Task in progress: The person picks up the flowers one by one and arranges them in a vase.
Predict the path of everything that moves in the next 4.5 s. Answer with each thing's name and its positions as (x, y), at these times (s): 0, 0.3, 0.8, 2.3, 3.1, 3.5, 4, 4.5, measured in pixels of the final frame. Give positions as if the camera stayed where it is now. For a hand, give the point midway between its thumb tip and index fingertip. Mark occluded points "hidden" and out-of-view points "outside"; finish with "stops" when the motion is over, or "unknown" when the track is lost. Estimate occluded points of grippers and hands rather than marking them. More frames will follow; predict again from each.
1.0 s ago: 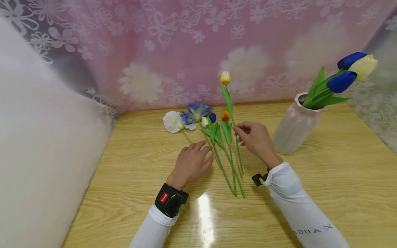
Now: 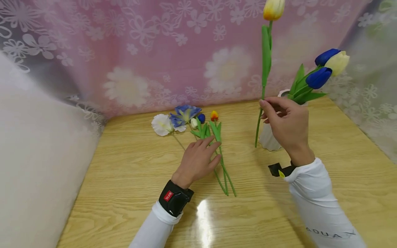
white and yellow tulip: (265, 74) (293, 60) (350, 37) (362, 48) (342, 88) stops
left hand: (223, 149) (228, 144) (237, 142) (238, 145) (231, 148) (222, 149) (215, 151) (207, 154)
right hand: (263, 103) (284, 92) (323, 72) (319, 89) (274, 125) (252, 135) (239, 144) (223, 152)

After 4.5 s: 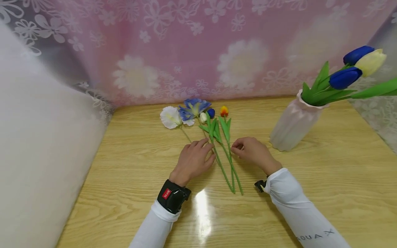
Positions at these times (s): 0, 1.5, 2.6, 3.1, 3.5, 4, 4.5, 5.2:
orange and yellow tulip: (230, 146) (229, 146) (247, 117) (279, 84) (333, 60) outside outside (385, 59)
left hand: (216, 151) (210, 154) (216, 154) (224, 150) (232, 147) (242, 144) (245, 145) (242, 147)
right hand: (233, 150) (233, 152) (249, 126) (277, 107) (319, 88) (371, 69) outside (342, 85)

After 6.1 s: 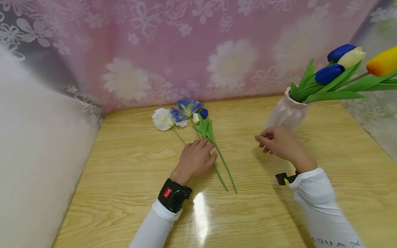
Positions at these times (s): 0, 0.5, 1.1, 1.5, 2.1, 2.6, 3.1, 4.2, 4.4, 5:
blue tulip: (209, 146) (209, 146) (209, 146) (208, 147) (217, 135) (236, 102) (284, 66) (369, 40) (355, 41) (351, 72)
left hand: (218, 150) (208, 152) (201, 155) (199, 155) (202, 154) (212, 146) (220, 144) (225, 145) (226, 146) (224, 150)
right hand: (258, 140) (227, 152) (210, 155) (210, 152) (219, 139) (237, 118) (281, 95) (353, 52) (344, 59) (306, 103)

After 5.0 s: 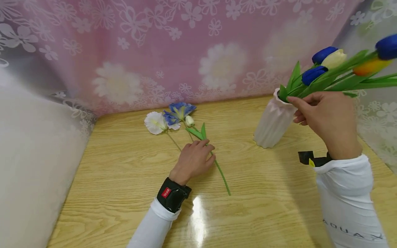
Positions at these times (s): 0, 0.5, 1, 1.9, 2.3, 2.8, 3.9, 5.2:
blue tulip: (335, 74) (309, 90) stops
cream white tulip: (210, 150) (210, 150) (210, 150) (210, 150) (210, 151) (217, 145) (290, 67) (318, 57)
left hand: (217, 152) (214, 153) (206, 154) (194, 155) (192, 156) (192, 157) (211, 147) (217, 147)
right hand: (294, 104) (264, 128) (243, 137) (216, 151) (213, 155) (221, 148) (284, 89) (314, 66)

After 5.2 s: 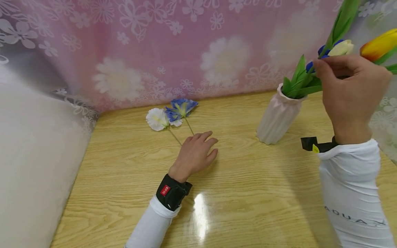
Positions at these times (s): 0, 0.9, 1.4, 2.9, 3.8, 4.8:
cream white tulip: (327, 50) (312, 78) stops
blue iris: (189, 124) (189, 124) (189, 124) (189, 124) (198, 100) (294, 26)
left hand: (220, 145) (214, 149) (205, 150) (176, 155) (181, 153) (197, 147)
right hand: (322, 60) (303, 93) (252, 116) (198, 141) (207, 126) (279, 65)

